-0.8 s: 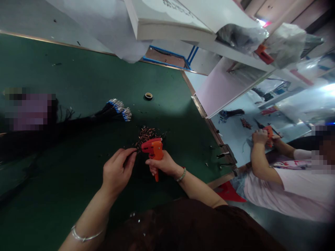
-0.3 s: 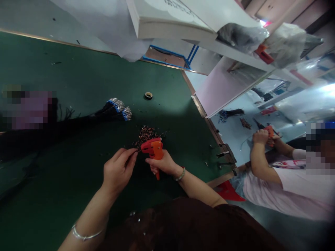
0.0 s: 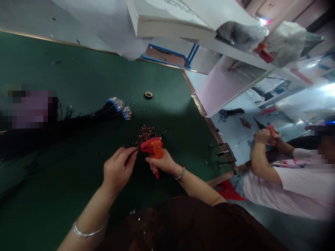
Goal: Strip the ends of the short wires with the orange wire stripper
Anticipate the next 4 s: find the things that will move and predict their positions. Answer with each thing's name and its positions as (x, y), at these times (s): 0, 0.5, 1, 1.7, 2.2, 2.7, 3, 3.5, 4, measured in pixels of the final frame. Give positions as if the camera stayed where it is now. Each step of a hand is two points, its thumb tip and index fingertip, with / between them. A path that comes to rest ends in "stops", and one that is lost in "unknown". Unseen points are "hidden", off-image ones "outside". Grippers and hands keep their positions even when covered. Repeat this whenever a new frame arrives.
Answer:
short black wires: (138, 149) (136, 148) (135, 150) (130, 146) (134, 148) (136, 150) stops
left hand: (136, 152)/(138, 149) (133, 151)/(135, 150) (133, 153)/(135, 151) (127, 149)/(127, 147) (131, 152)/(133, 149) (133, 153)/(135, 152) (134, 154)/(138, 153) stops
right hand: (144, 159)/(150, 161) (149, 165)/(148, 159) (154, 159)/(148, 157) (152, 158)/(151, 154) (155, 159)/(150, 158) (156, 163)/(150, 163) (156, 167)/(149, 164) (157, 172)/(153, 170) (152, 169)/(154, 170)

